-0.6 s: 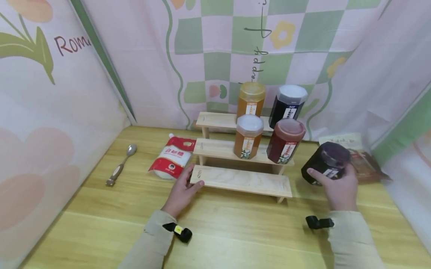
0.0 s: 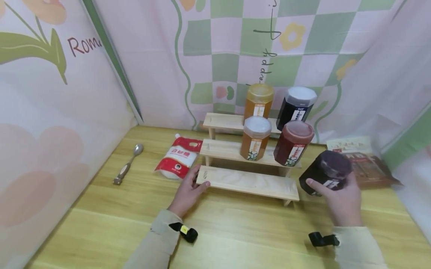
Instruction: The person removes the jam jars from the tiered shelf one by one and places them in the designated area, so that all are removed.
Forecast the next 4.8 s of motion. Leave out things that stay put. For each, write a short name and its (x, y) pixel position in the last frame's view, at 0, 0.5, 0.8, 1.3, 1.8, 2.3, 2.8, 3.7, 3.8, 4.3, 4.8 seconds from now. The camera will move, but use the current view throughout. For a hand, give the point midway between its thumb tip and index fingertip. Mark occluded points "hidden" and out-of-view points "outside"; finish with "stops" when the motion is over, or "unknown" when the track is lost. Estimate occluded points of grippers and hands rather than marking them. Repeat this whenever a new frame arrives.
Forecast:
dark purple jam jar: (326, 173) (316, 177) (313, 178) (304, 180) (297, 179) (293, 176) stops
right hand: (330, 170) (320, 174) (317, 175) (308, 178) (304, 178) (299, 176) stops

